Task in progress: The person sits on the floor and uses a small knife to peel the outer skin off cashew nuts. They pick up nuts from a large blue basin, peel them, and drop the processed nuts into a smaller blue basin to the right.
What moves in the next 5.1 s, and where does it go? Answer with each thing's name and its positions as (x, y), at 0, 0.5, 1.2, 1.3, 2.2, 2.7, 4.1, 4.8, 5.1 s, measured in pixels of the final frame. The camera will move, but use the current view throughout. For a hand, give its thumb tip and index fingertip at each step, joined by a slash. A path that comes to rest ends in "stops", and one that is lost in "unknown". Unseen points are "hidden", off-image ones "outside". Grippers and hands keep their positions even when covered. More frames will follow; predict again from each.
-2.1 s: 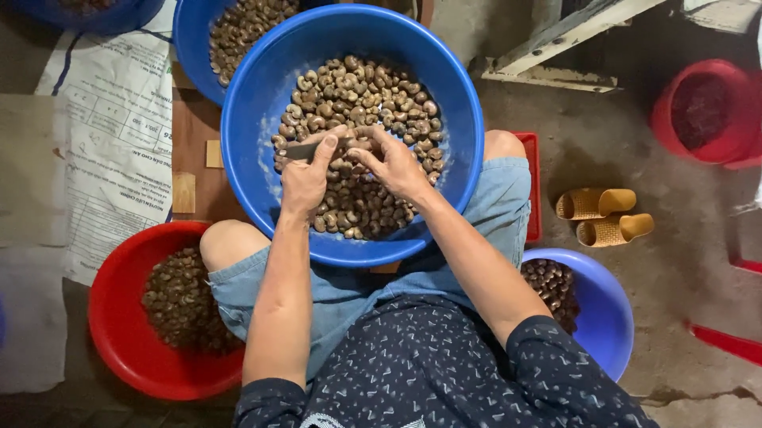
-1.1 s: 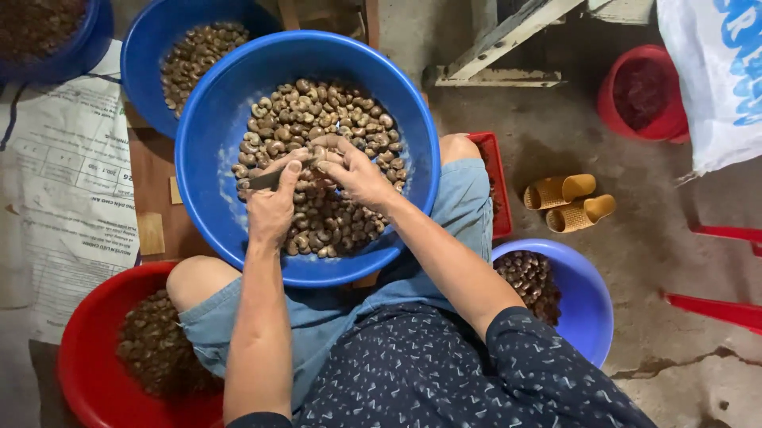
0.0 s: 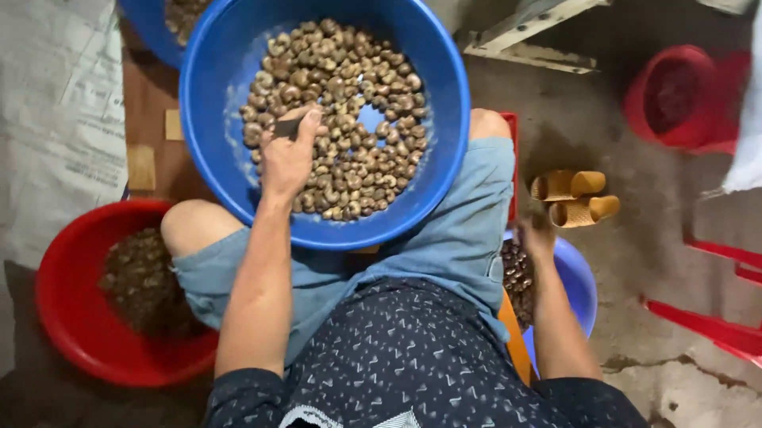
right hand: (511, 215)/(523, 212) (538, 163)/(548, 146) (353, 138)/(353, 125) (354, 133)/(349, 126) (328, 128)/(323, 108) (333, 131)/(326, 108) (332, 129)/(326, 107) (332, 135)/(327, 111) (330, 137)/(326, 113)

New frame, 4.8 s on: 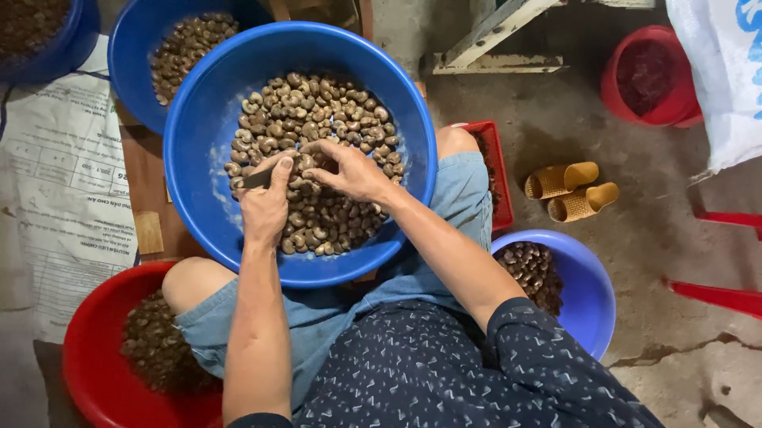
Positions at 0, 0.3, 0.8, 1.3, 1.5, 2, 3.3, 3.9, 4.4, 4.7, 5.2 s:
left hand: (288, 162)/(294, 158) (287, 161)/(293, 158) (295, 164)/(298, 161) (287, 164)/(293, 157) (279, 160)/(286, 152) (287, 164)/(290, 157) (290, 160)/(297, 154) (286, 161)/(292, 153) (274, 155)/(278, 149) (273, 152)/(279, 145) (275, 153)/(274, 143)
right hand: (311, 170)/(304, 149) (310, 172)/(304, 151) (311, 167)/(307, 145) (311, 161)/(308, 143) (309, 160)/(307, 142) (312, 167)/(304, 140) (310, 165)/(300, 149) (313, 165)/(302, 152) (513, 152)/(515, 148) (529, 257)/(540, 261) (453, 131)/(447, 107)

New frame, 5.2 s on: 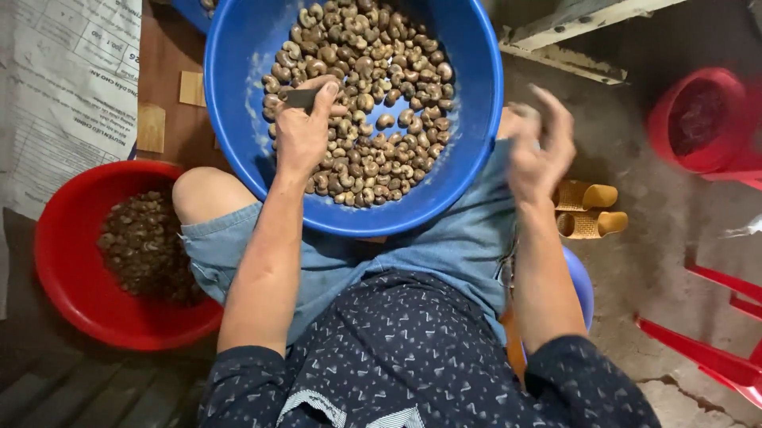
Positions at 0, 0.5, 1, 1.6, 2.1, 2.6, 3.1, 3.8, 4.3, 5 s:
small dark knife: (302, 99) (317, 102) (315, 109) (302, 110) (300, 110) (307, 112) (297, 107) (304, 111) (305, 112) (299, 109)
left hand: (335, 89)/(333, 77) (341, 95)/(344, 88) (348, 100)/(350, 91) (332, 97)/(339, 89) (333, 95)/(340, 90) (344, 101)/(345, 92) (332, 95)/(335, 89) (341, 102)/(342, 95) (343, 100)/(346, 94) (335, 93)/(339, 87)
right hand: (530, 119)/(536, 92) (395, 107)/(398, 94) (360, 113)/(359, 101) (359, 109)/(352, 90) (354, 115)/(352, 92) (352, 116)/(351, 85) (351, 118)/(351, 89) (353, 122)/(354, 91) (361, 103)/(350, 95) (370, 98)/(352, 105)

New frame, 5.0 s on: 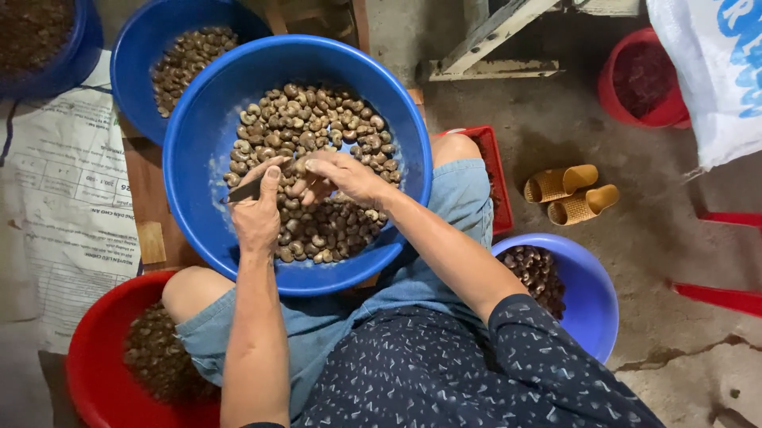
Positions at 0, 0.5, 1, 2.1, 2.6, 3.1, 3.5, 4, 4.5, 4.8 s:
small dark knife: (249, 190) (257, 185) (268, 182) (264, 185) (266, 189) (264, 189) (261, 189) (263, 191) (257, 190) (255, 189)
cashew nut: hidden hidden hidden (318, 166) (300, 174) stops
left hand: (275, 168)/(280, 161) (281, 164)/(285, 160) (286, 171)/(289, 163) (283, 172)/(290, 164) (286, 173)/(289, 167) (291, 177)/(294, 173) (288, 176)/(291, 172) (295, 176)/(297, 172) (285, 177)/(287, 174) (285, 176)/(288, 172)
right hand: (309, 162)/(298, 170) (525, 165)/(524, 166) (533, 218)/(541, 206) (319, 179)/(319, 171) (303, 174)/(302, 163) (305, 184)/(301, 162) (307, 182)/(304, 161) (306, 183)/(301, 163) (306, 186)/(302, 165) (311, 181)/(300, 163)

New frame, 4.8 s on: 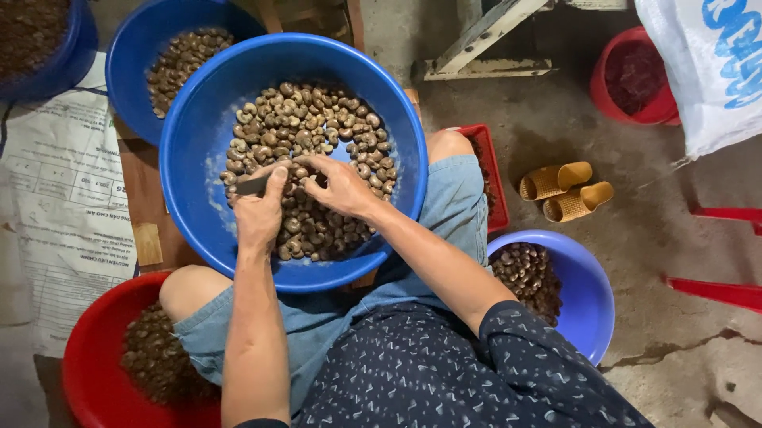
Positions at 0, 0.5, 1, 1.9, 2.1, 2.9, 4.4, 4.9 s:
left hand: (283, 172)/(285, 168) (278, 166)/(284, 161) (282, 167)/(287, 163) (276, 166)/(287, 157) (280, 169)/(288, 160) (267, 162)/(273, 159) (267, 166)/(268, 158) (282, 165)/(285, 161)
right hand: (309, 177)/(298, 159) (309, 180)/(302, 163) (308, 177)/(299, 159) (307, 170)/(296, 169) (308, 167)/(295, 163) (499, 145)/(505, 130) (293, 142)/(277, 118) (302, 176)/(305, 167)

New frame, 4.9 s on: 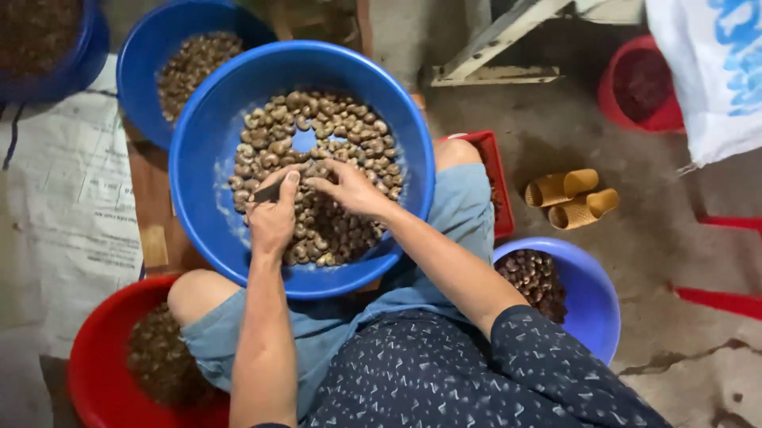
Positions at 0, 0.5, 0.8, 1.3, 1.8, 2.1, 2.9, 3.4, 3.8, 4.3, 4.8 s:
right hand: (314, 184)/(317, 175) (316, 170)/(309, 162) (315, 168)/(306, 160) (314, 172)/(306, 165) (314, 175)/(309, 169) (316, 174)/(310, 165) (318, 175)/(312, 169) (316, 181)/(314, 173) stops

